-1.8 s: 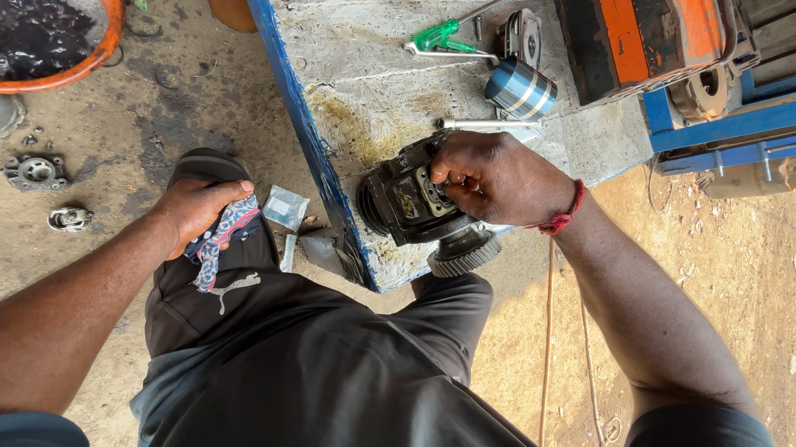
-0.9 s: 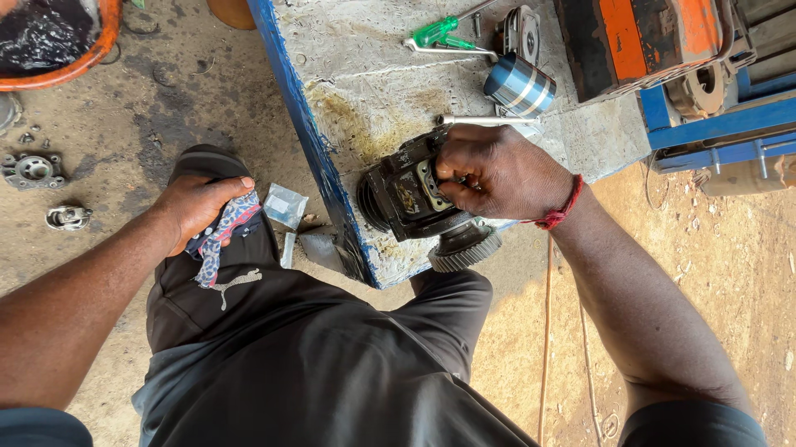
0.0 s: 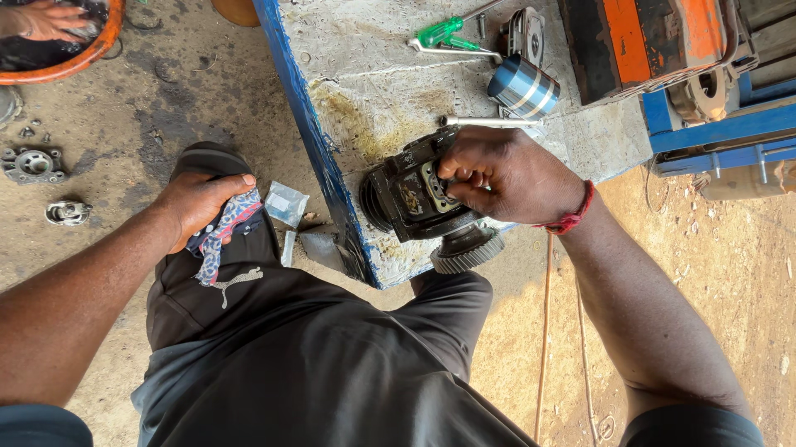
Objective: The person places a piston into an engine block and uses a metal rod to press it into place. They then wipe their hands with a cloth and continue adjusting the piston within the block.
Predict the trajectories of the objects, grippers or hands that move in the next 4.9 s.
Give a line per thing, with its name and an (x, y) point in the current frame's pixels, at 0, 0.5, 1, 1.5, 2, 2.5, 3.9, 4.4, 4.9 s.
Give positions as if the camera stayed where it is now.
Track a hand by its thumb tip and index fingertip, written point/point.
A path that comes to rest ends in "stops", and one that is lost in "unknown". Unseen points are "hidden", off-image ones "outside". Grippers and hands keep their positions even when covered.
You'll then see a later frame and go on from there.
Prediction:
small silver metal piston part: hidden hidden hidden (440, 208) (440, 207) (448, 194) (545, 137) (475, 145) (473, 165)
left hand: (252, 178)/(252, 196) (251, 179)/(251, 198) (251, 180)/(249, 201) (252, 186)/(244, 211) (253, 188)/(242, 212) (251, 187)/(244, 212) (245, 181)/(244, 201) stops
right hand: (454, 192)/(449, 176) (451, 192)/(446, 174) (449, 193)/(445, 177) (439, 211)/(441, 198) (438, 206)/(445, 193) (450, 199)/(455, 183) (522, 152)/(523, 125) (494, 160)/(488, 134) (485, 178)/(480, 147)

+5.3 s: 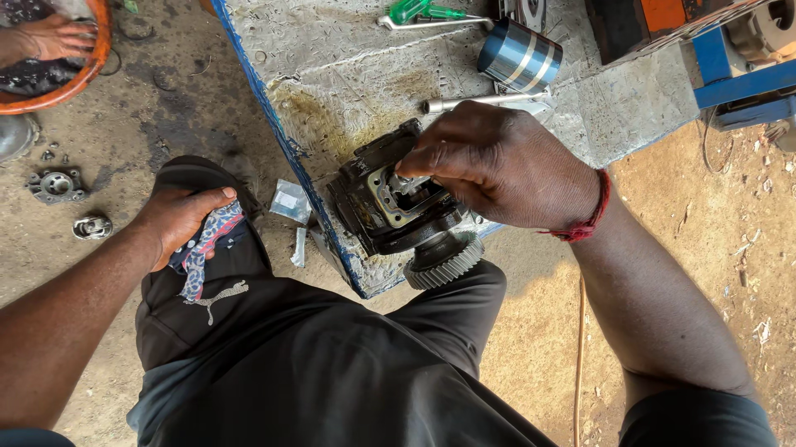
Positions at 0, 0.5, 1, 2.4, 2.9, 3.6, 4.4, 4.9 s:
small silver metal piston part: (409, 181) (398, 199) (398, 193) (410, 194) (405, 188) (400, 193) (414, 191) (413, 182)
right hand: (428, 183)/(401, 165) (420, 203)/(394, 178) (414, 193)/(401, 173) (433, 189)/(421, 170) (418, 206)/(403, 170) (416, 201)/(410, 180) (433, 187)/(411, 177) (435, 176)/(438, 163)

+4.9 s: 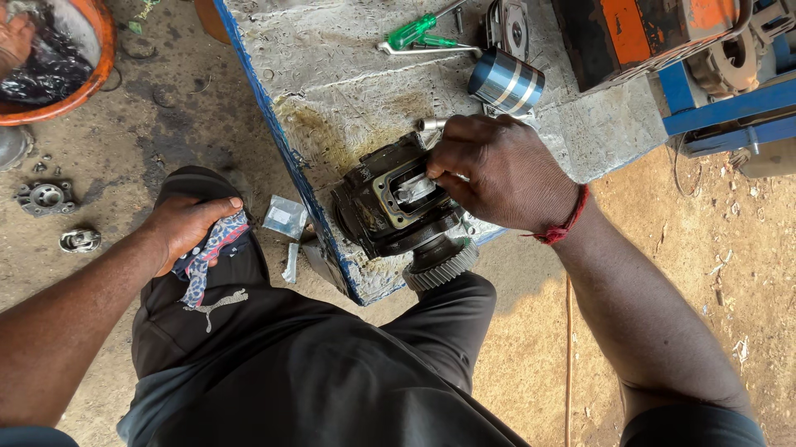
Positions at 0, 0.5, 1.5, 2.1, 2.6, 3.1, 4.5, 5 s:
small silver metal piston part: (417, 189) (408, 202) (407, 203) (400, 206) (405, 200) (407, 200) stops
right hand: (436, 183)/(440, 171) (404, 204)/(401, 187) (422, 208)/(403, 187) (416, 206)/(407, 188) (421, 201)/(423, 183) (429, 200)/(417, 176) (424, 206)/(426, 174) (420, 217)/(407, 183)

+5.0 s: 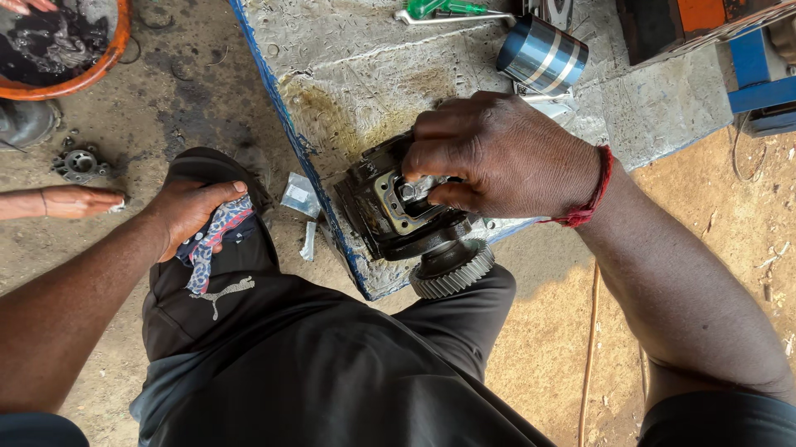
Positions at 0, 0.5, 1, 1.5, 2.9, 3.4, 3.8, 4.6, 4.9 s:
right hand: (430, 213)/(415, 175) (422, 213)/(416, 180) (424, 214)/(421, 184) (422, 211)/(424, 193) (429, 197)/(420, 183) (433, 197)/(420, 178) (430, 194)/(430, 174) (431, 197)/(421, 174) (428, 193)/(423, 176)

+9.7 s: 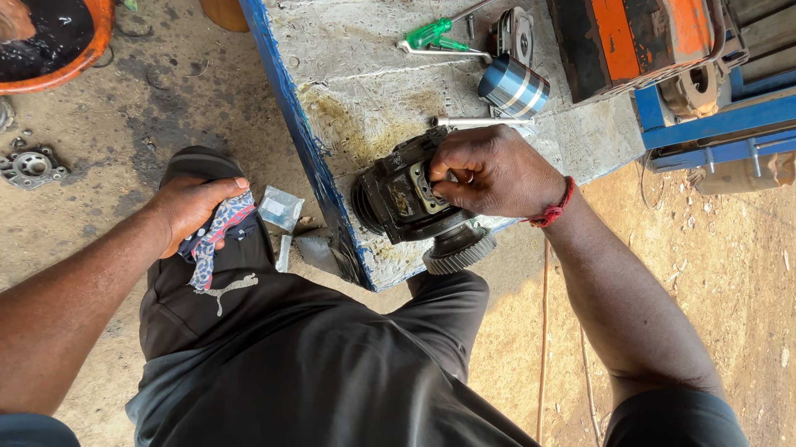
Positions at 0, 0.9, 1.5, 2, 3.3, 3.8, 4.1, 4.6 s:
metal rod socket wrench: (483, 120) (483, 120) (483, 120) (483, 120) (532, 91) (630, 149) (648, 176) (628, 184)
right hand: (437, 195)/(434, 177) (451, 181)/(452, 169) (469, 175)/(471, 161) (494, 84)/(489, 83) (542, 78)/(542, 67) outside/(661, 123) (788, 102)/(645, 108) (752, 103)/(625, 99)

